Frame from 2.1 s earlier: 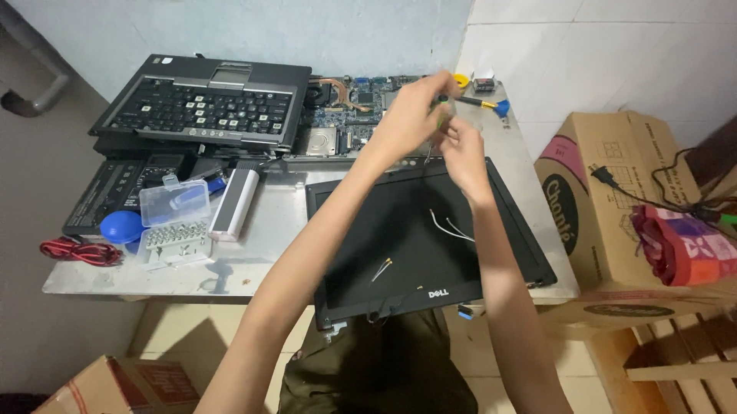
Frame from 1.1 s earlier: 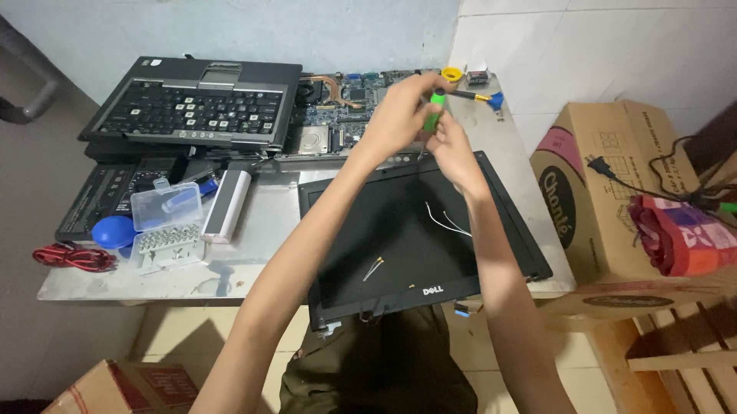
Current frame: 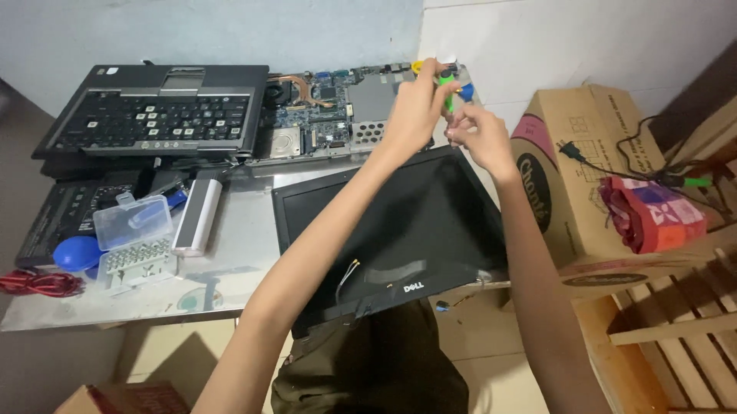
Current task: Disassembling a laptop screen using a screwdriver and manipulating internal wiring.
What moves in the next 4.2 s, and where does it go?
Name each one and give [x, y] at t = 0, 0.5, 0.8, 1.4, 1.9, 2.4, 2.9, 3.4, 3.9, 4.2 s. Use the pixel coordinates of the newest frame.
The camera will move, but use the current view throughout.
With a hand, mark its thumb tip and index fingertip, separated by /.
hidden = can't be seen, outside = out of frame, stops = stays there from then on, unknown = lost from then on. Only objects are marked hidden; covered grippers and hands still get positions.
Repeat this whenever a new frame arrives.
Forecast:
green-handled screwdriver: [449, 108] [458, 105] [461, 104] [462, 102] [463, 102] [465, 101] [474, 97] [459, 105] [406, 108] [397, 116]
left hand: [451, 83]/[446, 75] [459, 82]/[459, 78] [463, 81]/[466, 76] [475, 75]/[479, 55] [477, 68]/[467, 71] [467, 74]/[469, 67] [504, 83]/[483, 61] [481, 79]/[457, 75] [422, 79]/[410, 73] [410, 91]/[402, 80]
right hand: [449, 132]/[453, 130] [453, 134]/[455, 130] [455, 135]/[459, 132] [449, 125]/[461, 133] [465, 128]/[453, 130] [448, 125]/[448, 119] [461, 125]/[453, 122] [457, 125]/[449, 131] [399, 146]/[404, 148] [398, 149]/[391, 152]

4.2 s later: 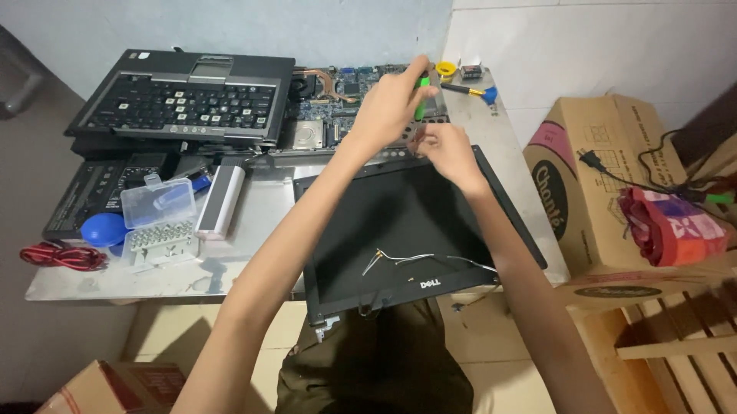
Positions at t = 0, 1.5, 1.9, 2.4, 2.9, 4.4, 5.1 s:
green-handled screwdriver: [419, 113] [420, 116] [420, 120] [372, 110] [360, 124] [363, 128] [360, 131]
left hand: [435, 87]/[427, 76] [441, 86]/[445, 76] [435, 84]/[448, 57] [384, 90]/[365, 107] [369, 112]/[361, 108] [365, 105]/[373, 84] [375, 119]/[372, 97]
right hand: [416, 146]/[410, 149] [410, 138]/[412, 135] [419, 139]/[410, 122] [373, 137]/[376, 139] [354, 147]/[357, 150] [352, 143]/[350, 139] [362, 152]/[362, 153]

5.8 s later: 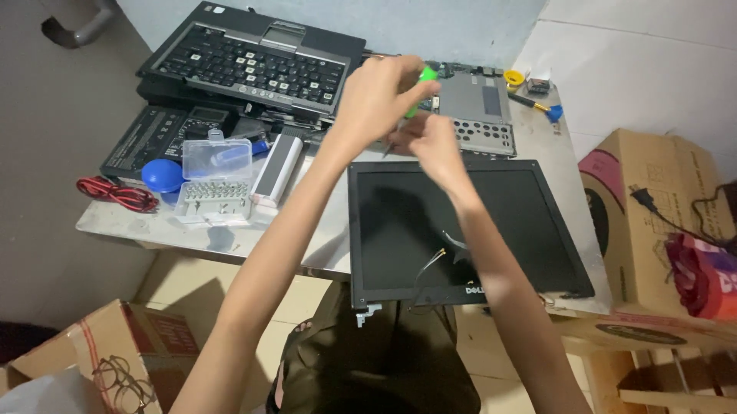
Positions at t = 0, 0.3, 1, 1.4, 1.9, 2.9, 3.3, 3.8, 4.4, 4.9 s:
green-handled screwdriver: [412, 108] [363, 122] [349, 122] [345, 122] [385, 111] [564, 122] [568, 123] [576, 118] [579, 120] [587, 129]
left hand: [441, 84]/[412, 94] [389, 98]/[366, 100] [373, 95]/[341, 105] [361, 89]/[352, 90] [406, 94]/[394, 95] [577, 115]/[564, 96] [582, 113]/[569, 96] [594, 106]/[570, 94] [595, 109]/[583, 88] [609, 126]/[590, 107]
right hand: [390, 135]/[392, 134] [351, 139]/[346, 133] [351, 141]/[343, 133] [341, 146]/[362, 149] [380, 138]/[380, 132] [538, 147]/[535, 144] [540, 149]/[538, 146] [550, 148]/[537, 151] [549, 151]/[538, 154] [540, 157]/[537, 146]

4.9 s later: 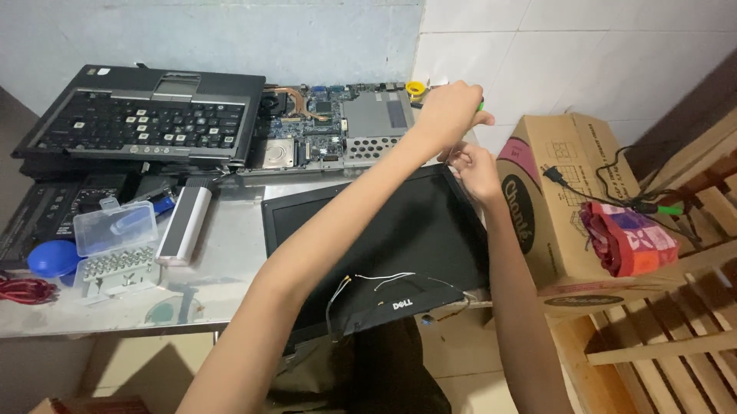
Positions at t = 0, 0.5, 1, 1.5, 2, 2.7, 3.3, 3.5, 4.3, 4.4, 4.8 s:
green-handled screwdriver: [468, 129] [469, 125] [468, 127] [440, 125] [252, 202] [209, 254] stops
grey antenna wires with gold tips: [336, 292] [336, 292] [336, 292] [336, 292] [336, 292] [336, 292] [341, 300] [338, 291] [357, 278] [357, 279] [362, 280]
white antenna wires: [389, 277] [389, 277] [389, 277] [389, 277] [391, 277] [412, 228] [401, 253] stops
left hand: [491, 120]/[472, 106] [494, 110]/[468, 100] [487, 110]/[474, 106] [459, 109]/[452, 102] [251, 206]/[240, 201] [255, 267]/[259, 267] [356, 308]/[365, 307] [337, 285]/[361, 285] [361, 270]/[369, 270] [363, 272]/[370, 273] [370, 274]/[377, 278]
right hand: [447, 158]/[442, 148] [442, 155]/[450, 161] [441, 156]/[447, 146] [439, 160]/[452, 157] [403, 293]/[397, 250] [392, 249]/[386, 241] [387, 249]/[388, 254] [387, 254]/[383, 258] [387, 265]/[377, 264] stops

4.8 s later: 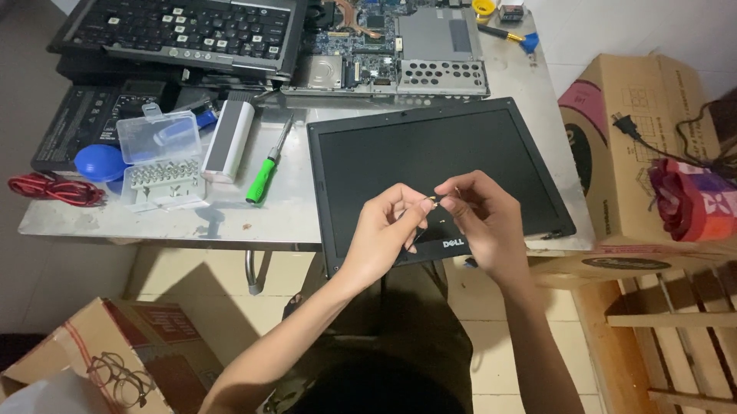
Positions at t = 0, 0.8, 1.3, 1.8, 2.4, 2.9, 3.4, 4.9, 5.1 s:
grey antenna wires with gold tips: [415, 212] [413, 212] [415, 212] [416, 214] [415, 215] [418, 216] [420, 219] [385, 216] [387, 210]
white antenna wires: [454, 193] [452, 202] [453, 205] [455, 207] [456, 211] [456, 214] [457, 218] [439, 188] [433, 188]
left hand: [427, 205]/[432, 210] [424, 206]/[429, 209] [427, 207]/[431, 213] [427, 208]/[430, 218] [429, 210]/[426, 227] [429, 214]/[429, 226] [429, 218]/[432, 228] [408, 180]/[414, 183] [408, 175]/[411, 182]
right hand: [445, 198]/[438, 191] [443, 207]/[444, 193] [443, 209]/[473, 203] [444, 212]/[475, 209] [444, 217]/[479, 215] [444, 219]/[485, 214] [445, 224]/[484, 221] [446, 158]/[442, 157] [479, 89]/[481, 94]

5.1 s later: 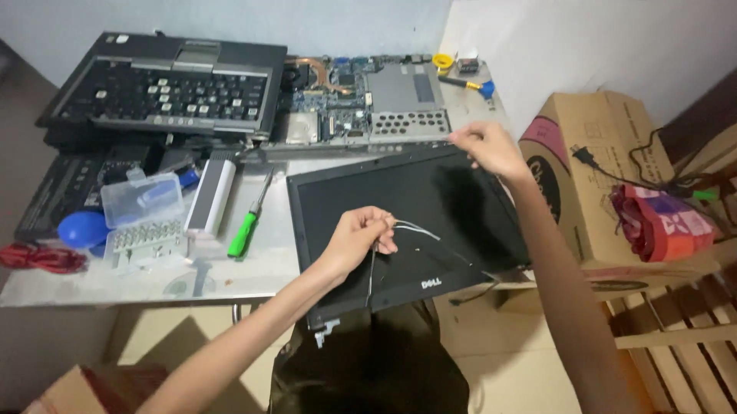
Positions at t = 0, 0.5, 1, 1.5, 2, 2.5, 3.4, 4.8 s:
black Dell laptop screen: [409, 230] [405, 226] [398, 209] stops
grey antenna wires with gold tips: [374, 255] [356, 248] [346, 234] [346, 236] [345, 235] [346, 243] [350, 251] [364, 220]
white antenna wires: [417, 229] [398, 226] [395, 217] [403, 224] [393, 220] [387, 219] [398, 230] [387, 235]
yellow tape roll: [442, 61] [442, 61] [442, 61] [442, 61] [442, 61] [442, 61] [451, 64] [421, 221]
left hand: [391, 221]/[395, 226] [373, 214]/[375, 216] [373, 204]/[374, 209] [375, 207]/[379, 210] [374, 208]/[378, 210] [375, 214]/[380, 214] [381, 205]/[377, 208] [395, 211]/[404, 201]
right hand: [450, 137]/[453, 140] [454, 148]/[468, 148] [414, 153]/[423, 149] [389, 214]/[387, 216] [389, 214]/[388, 220] [384, 207]/[385, 216] [450, 70]/[453, 68] [436, 199]/[407, 216]

